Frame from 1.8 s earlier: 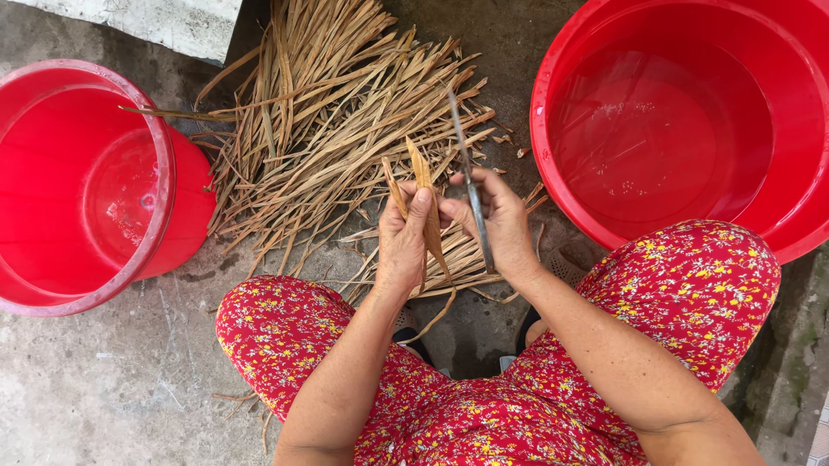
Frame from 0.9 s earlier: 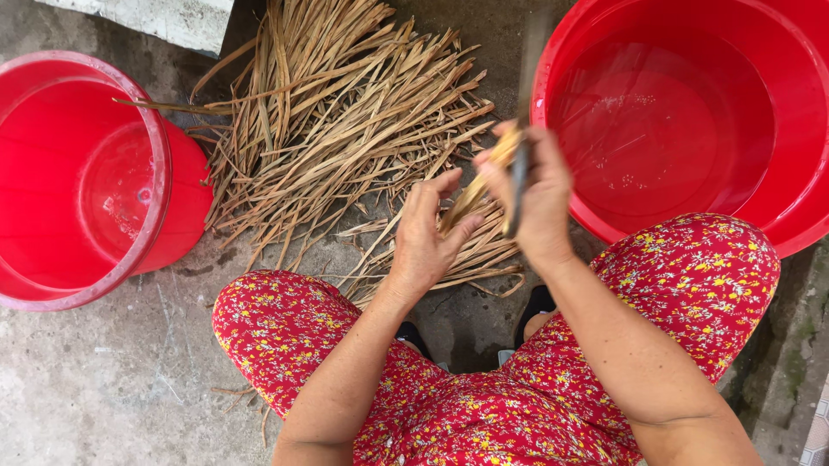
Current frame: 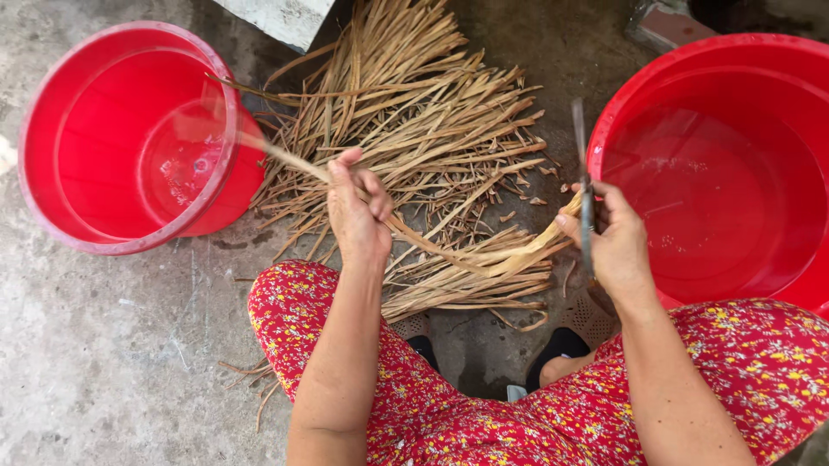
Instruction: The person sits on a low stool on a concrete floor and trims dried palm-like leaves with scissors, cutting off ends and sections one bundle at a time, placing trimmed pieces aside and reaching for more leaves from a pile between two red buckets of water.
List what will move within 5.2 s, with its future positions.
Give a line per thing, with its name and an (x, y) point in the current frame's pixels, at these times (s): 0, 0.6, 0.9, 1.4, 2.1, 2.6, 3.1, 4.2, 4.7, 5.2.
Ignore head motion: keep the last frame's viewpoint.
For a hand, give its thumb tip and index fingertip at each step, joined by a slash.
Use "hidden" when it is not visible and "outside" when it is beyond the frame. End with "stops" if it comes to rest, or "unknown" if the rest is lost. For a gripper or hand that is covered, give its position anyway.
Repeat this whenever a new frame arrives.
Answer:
large metal scissors: (586, 188) (533, 205) (542, 213) (568, 193) (604, 201) (586, 222) (581, 218) (508, 203) (523, 195) (459, 256)
small bunch of dried leaves: (421, 242) (447, 233) (456, 243) (384, 201) hidden hidden hidden hidden hidden hidden
long bunch of dried leaves: hidden hidden hidden hidden hidden hidden (417, 285) (398, 180) (460, 208) (432, 205)
left hand: (331, 164)/(360, 155) (463, 220)/(482, 248) (479, 239)/(483, 257) (385, 174)/(391, 192) (391, 182)/(388, 184) (435, 259)/(424, 244) (426, 283)/(419, 265) (411, 178)/(408, 191) (463, 223)/(469, 227) (428, 194)/(439, 197)
right hand: (561, 215)/(582, 183) (519, 245)/(530, 198) (524, 241)/(529, 219) (538, 216)/(550, 198) (570, 215)/(582, 195) (553, 242)/(569, 217) (547, 238)/(563, 213) (490, 223)/(500, 208) (491, 213)/(504, 194) (445, 269)/(453, 239)

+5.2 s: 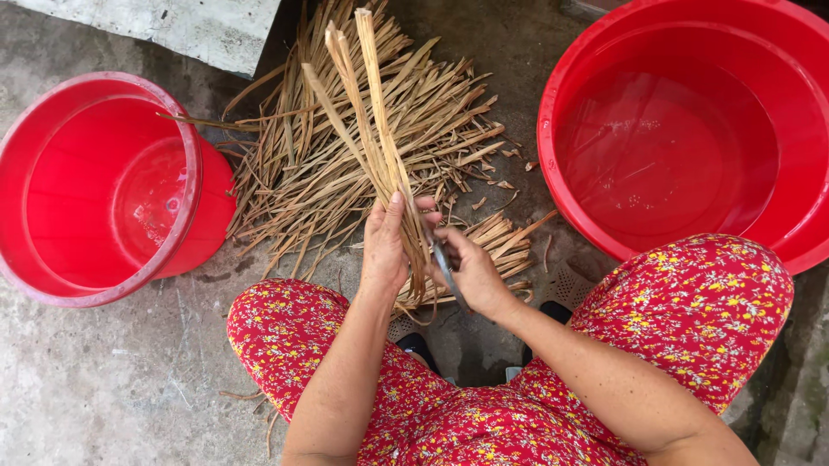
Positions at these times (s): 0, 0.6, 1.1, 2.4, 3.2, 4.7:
large metal scissors: (437, 252) (488, 181) (474, 208) (476, 205) (469, 212) (530, 179)
long bunch of dried leaves: (402, 207) (445, 221) (456, 237) (436, 245) (435, 246) (450, 249)
left hand: (396, 197)/(407, 198) (450, 237)/(463, 227) (466, 249)/(466, 219) (432, 228)/(443, 226) (435, 229)/(443, 226) (462, 245)/(471, 245)
right hand: (425, 267)/(428, 237) (464, 208)/(476, 178) (453, 225)/(461, 194) (448, 234)/(475, 187) (449, 231)/(462, 213) (492, 198)/(521, 169)

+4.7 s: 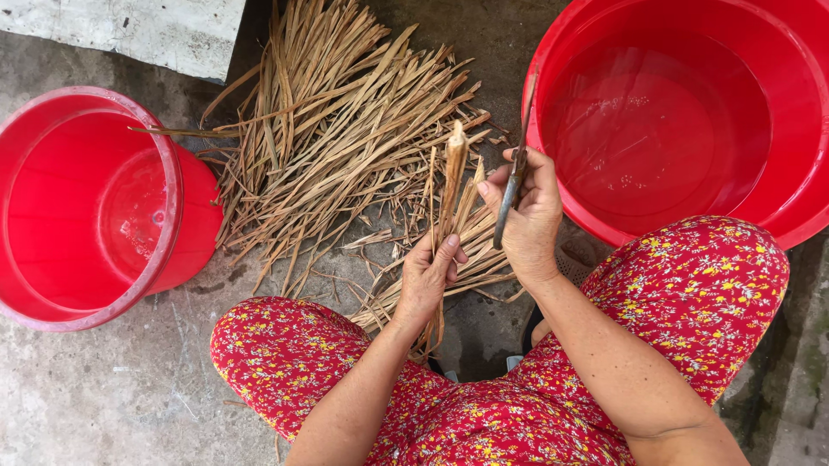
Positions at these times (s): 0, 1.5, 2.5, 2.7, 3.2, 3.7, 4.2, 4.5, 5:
large metal scissors: (517, 166) (455, 210) (461, 206) (465, 204) (494, 176) (521, 159) (424, 245) (501, 193) (455, 246)
long bunch of dried leaves: (442, 242) (427, 245) (426, 244) (427, 243) (441, 241) (457, 245) (353, 210) (489, 176) (431, 254)
left hand: (453, 237)/(463, 236) (422, 224)/(426, 219) (428, 226)/(434, 220) (429, 226)/(436, 222) (450, 234)/(457, 235) (474, 256)/(473, 247) (374, 205)/(385, 195) (385, 202)/(407, 196) (388, 182)/(405, 166)
right hand: (479, 188)/(506, 156) (430, 235)/(454, 190) (441, 225)/(451, 210) (445, 221)/(453, 213) (461, 206)/(475, 178) (480, 190)/(497, 164) (406, 279)/(411, 235) (459, 206)/(473, 181) (440, 271)/(436, 248)

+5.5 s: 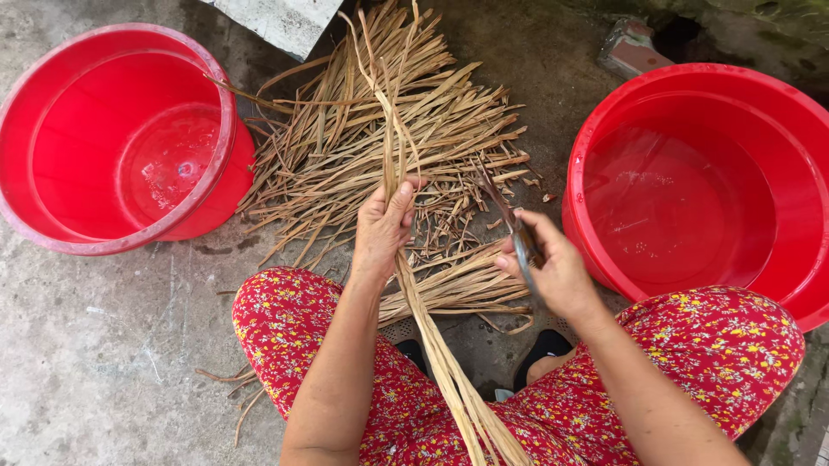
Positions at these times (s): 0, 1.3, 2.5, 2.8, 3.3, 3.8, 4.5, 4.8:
large metal scissors: (512, 224) (502, 245) (496, 246) (498, 248) (531, 221) (545, 221) (523, 226) (526, 222)
long bunch of dried leaves: (399, 259) (399, 295) (400, 275) (400, 271) (397, 291) (376, 283) stops
left hand: (405, 184)/(420, 182) (432, 227)/(454, 247) (422, 222)/(426, 220) (423, 224)/(428, 222) (444, 251)/(449, 247) (404, 240)/(421, 234) (409, 274)/(422, 268) (413, 267)/(427, 250)
right hand: (498, 262)/(509, 218) (489, 280)/(502, 234) (488, 279)/(491, 250) (491, 281)/(493, 252) (517, 247)/(516, 220) (529, 240)/(525, 231) (506, 247)/(503, 223) (507, 247)/(511, 224)

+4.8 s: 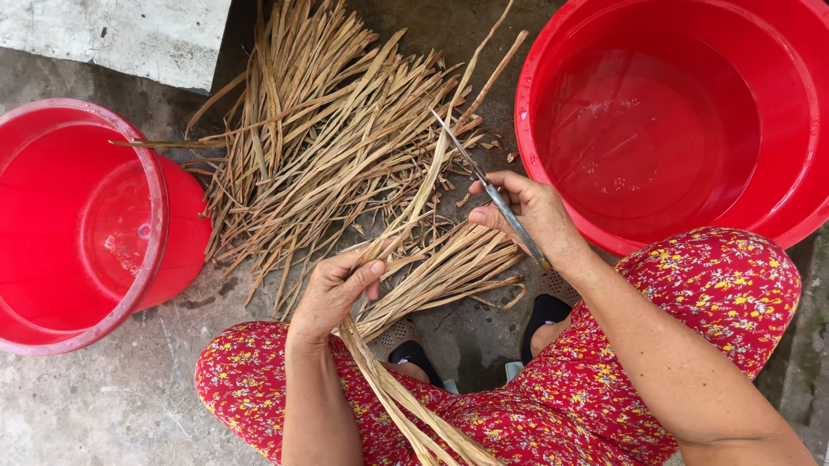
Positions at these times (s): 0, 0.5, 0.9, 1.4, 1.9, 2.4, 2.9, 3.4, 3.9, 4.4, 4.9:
large metal scissors: (486, 186) (487, 184) (504, 160) (477, 185) (516, 147) (532, 153) (531, 160) (527, 156) (515, 139) (478, 178) (463, 202)
long bunch of dried leaves: (350, 298) (346, 295) (324, 304) (296, 333) (262, 260) (238, 98) hidden hidden hidden hidden hidden
bunch of three dried leaves: hidden hidden hidden hidden hidden hidden hidden (423, 280) (376, 194) (367, 183) (382, 201)
left hand: (383, 266)/(394, 244) (367, 259)/(384, 248) (345, 276)/(364, 266) (296, 290)/(315, 278) (190, 210)/(220, 206) (128, 106)/(129, 69) (319, 200)/(319, 205) (446, 282)/(425, 264) (389, 200)/(392, 199) (381, 202)/(393, 192) (399, 213)/(414, 203)
right hand: (473, 218)/(472, 192) (475, 214)/(471, 192) (494, 183)/(483, 170) (474, 203)/(470, 211) (507, 165)/(495, 165) (522, 172)/(512, 168) (518, 182)/(508, 177) (512, 173)/(504, 168) (500, 158)/(492, 154) (463, 208)/(463, 173) (450, 235)/(455, 186)

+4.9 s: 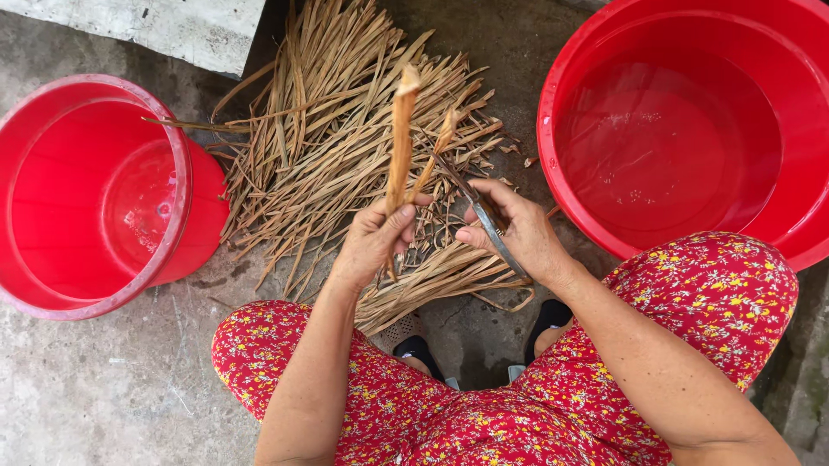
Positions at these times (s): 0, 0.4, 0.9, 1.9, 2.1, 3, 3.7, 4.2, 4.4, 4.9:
large metal scissors: (475, 203) (492, 195) (494, 189) (499, 189) (497, 191) (461, 210) (458, 207) (506, 182) (487, 190) (474, 197)
bunch of three dried leaves: (396, 197) (380, 202) (382, 203) (394, 203) (387, 199) (415, 199) (436, 212) (429, 203) (433, 210) (428, 206)
left hand: (413, 209)/(427, 201) (402, 217)/(415, 211) (401, 219)/(414, 212) (402, 208)/(405, 198) (398, 200)/(397, 185) (404, 196)/(424, 194) (421, 206)/(442, 199) (420, 209)/(430, 203) (425, 210)/(435, 205) (442, 210)/(433, 184)
right hand: (460, 234)/(469, 187) (473, 229)/(479, 194) (478, 224)/(485, 197) (481, 226)/(489, 192) (475, 226)/(496, 189) (446, 241)/(464, 202) (437, 241)/(460, 203) (467, 209)/(492, 174) (461, 217)/(484, 180) (449, 222)/(478, 183)

